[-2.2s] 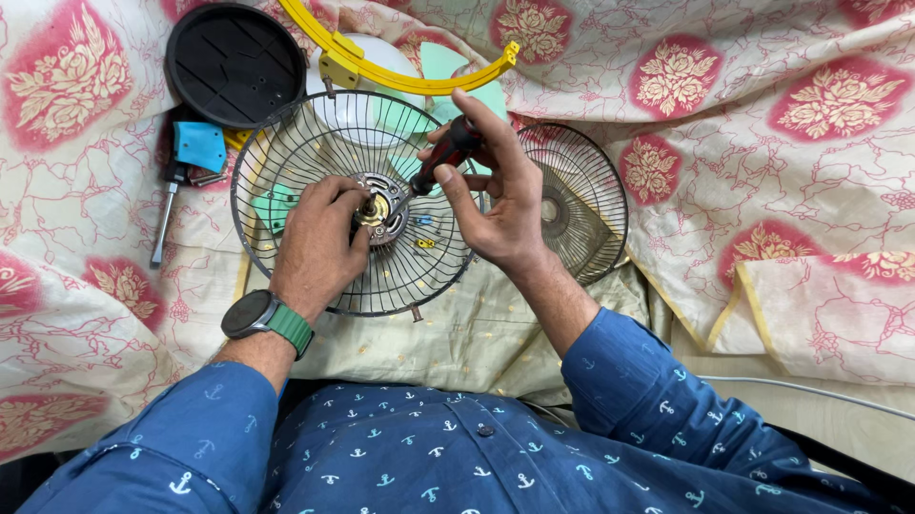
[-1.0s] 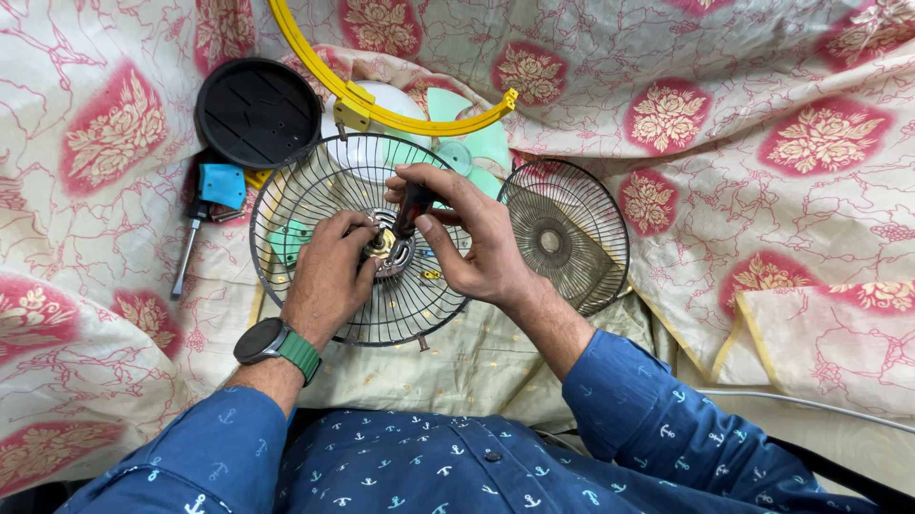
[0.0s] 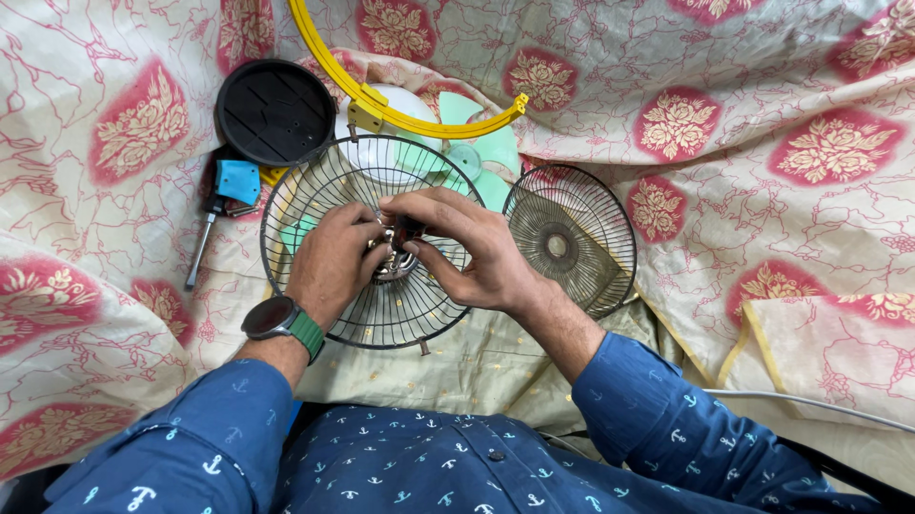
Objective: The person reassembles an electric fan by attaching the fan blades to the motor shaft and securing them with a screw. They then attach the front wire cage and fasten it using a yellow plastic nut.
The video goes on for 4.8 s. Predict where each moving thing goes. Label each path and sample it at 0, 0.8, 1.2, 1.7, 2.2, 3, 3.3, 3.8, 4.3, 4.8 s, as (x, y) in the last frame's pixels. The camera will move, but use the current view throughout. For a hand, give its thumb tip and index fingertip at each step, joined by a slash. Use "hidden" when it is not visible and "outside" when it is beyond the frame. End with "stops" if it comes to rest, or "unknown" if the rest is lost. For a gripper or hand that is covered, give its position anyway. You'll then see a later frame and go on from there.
left hand: (384, 252)/(383, 234) (387, 243)/(381, 224) (385, 246)/(383, 225) (386, 244)/(381, 223) (387, 242)/(382, 217) stops
right hand: (413, 245)/(388, 201) (412, 249)/(397, 203) (399, 250)/(385, 204) (429, 241)/(408, 195) (422, 254)/(402, 220) (424, 246)/(407, 205) (416, 248)/(400, 212) (423, 246)/(404, 205) (423, 241)/(406, 203) (433, 229)/(415, 183)

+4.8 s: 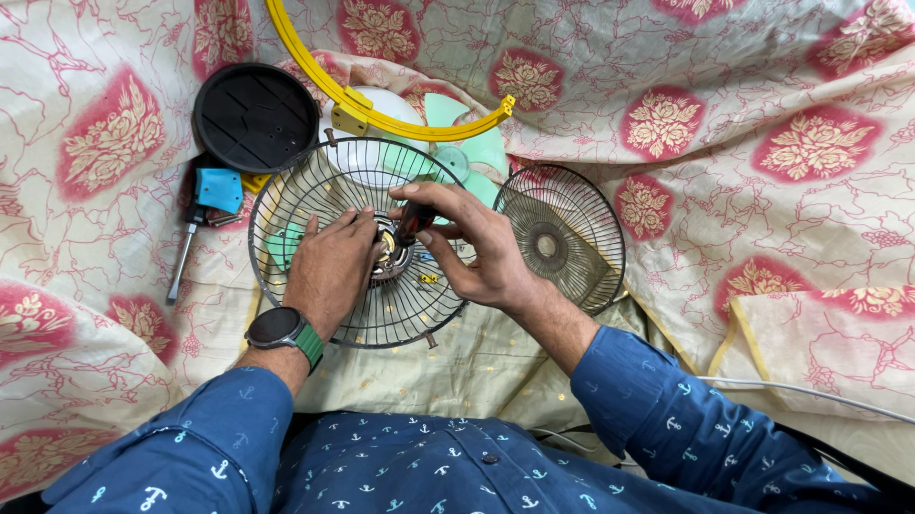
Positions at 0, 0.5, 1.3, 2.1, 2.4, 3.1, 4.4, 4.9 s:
red and black screwdriver: (406, 233) (404, 235) (403, 232) (403, 233) (409, 234) (403, 238) (406, 241) (454, 197)
left hand: (380, 246)/(372, 220) (380, 245)/(372, 216) (377, 249)/(369, 219) (378, 249)/(369, 219) (381, 250)/(370, 220) (383, 249)/(370, 215) (381, 247)/(368, 217) (394, 261)/(372, 224)
right hand: (425, 234)/(405, 188) (421, 240)/(407, 191) (413, 240)/(399, 191) (419, 241)/(400, 192) (423, 239)/(418, 189) (420, 247)/(400, 202) (414, 248)/(410, 205) (482, 177)/(518, 119)

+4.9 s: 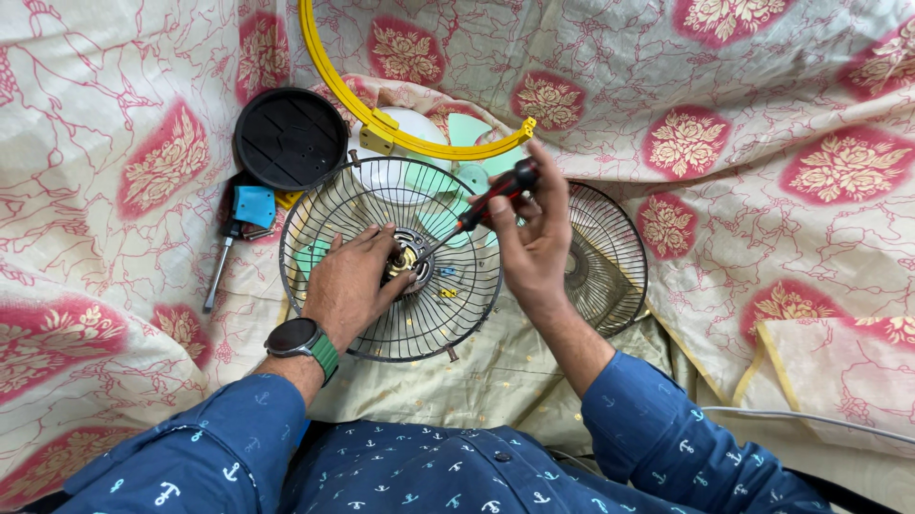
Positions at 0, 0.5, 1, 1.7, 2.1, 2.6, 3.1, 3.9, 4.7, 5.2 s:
red and black screwdriver: (470, 218) (502, 220) (496, 228) (495, 241) (494, 244) (494, 244) (497, 242) (487, 224) (459, 240) (437, 247)
left hand: (411, 278)/(391, 242) (412, 276)/(387, 245) (428, 265)/(385, 237) (419, 269)/(380, 235) (413, 267)/(377, 238) (412, 268)/(377, 238) (411, 272)/(380, 233) (430, 294)/(389, 216) (434, 298)/(392, 217) (417, 282)/(403, 232)
right hand: (498, 200)/(535, 145) (536, 200)/(577, 158) (524, 206)/(569, 163) (526, 210)/(529, 206) (529, 225)/(524, 240) (535, 219)/(526, 237) (542, 211)/(532, 234) (519, 195)/(537, 180) (472, 223)/(492, 167) (444, 239)/(437, 185)

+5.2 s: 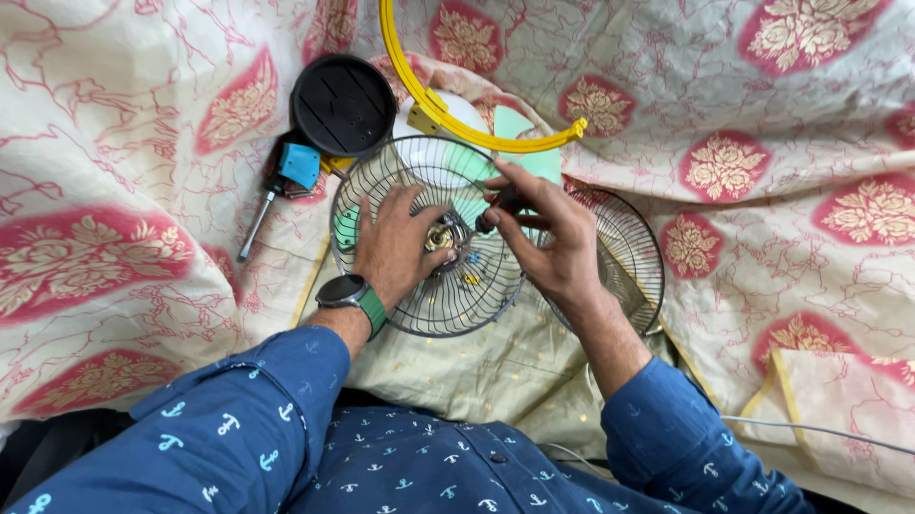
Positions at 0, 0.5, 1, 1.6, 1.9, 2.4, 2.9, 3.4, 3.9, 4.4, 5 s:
left hand: (450, 258)/(444, 207) (429, 243)/(430, 204) (433, 240)/(437, 201) stops

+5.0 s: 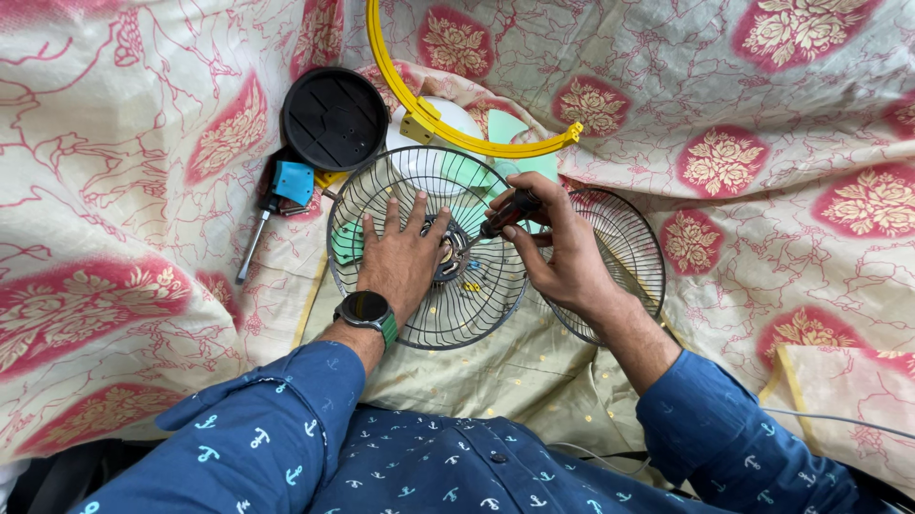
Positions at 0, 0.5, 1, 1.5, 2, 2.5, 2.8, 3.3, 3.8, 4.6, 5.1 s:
right hand: (510, 231)/(513, 180) (513, 234)/(519, 185) (515, 235)/(518, 190) (513, 234)/(513, 188) (515, 233)/(519, 189) (516, 235)/(526, 186) (514, 236)/(522, 187) (514, 238)/(522, 191) (521, 235)/(529, 187) stops

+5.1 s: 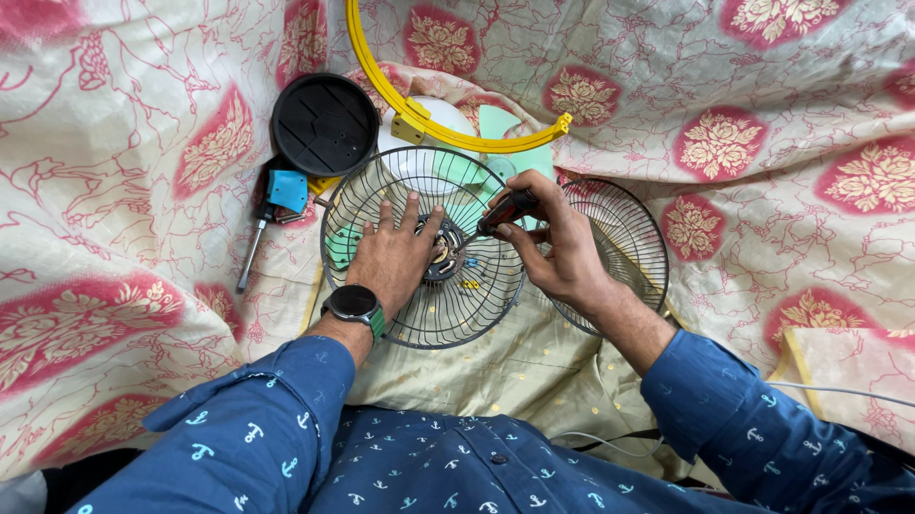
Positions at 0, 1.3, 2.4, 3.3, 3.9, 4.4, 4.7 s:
red and black screwdriver: (488, 226) (505, 218) (555, 252) (542, 276) (547, 286) (575, 254) (551, 216)
wire fan cage with motor hub: (426, 248) (427, 246) (432, 240) (430, 245) (431, 232) (443, 236) (440, 238)
left hand: (435, 248)/(439, 208) (460, 255)/(437, 205) (446, 240)/(438, 194) (451, 240)/(442, 243) (456, 229)/(447, 232) stops
right hand: (504, 230)/(514, 182) (525, 222)/(554, 166) (569, 216)/(559, 227) (517, 241)/(525, 246) (520, 248)/(528, 256) (549, 220)/(556, 238) (533, 208)/(544, 183)

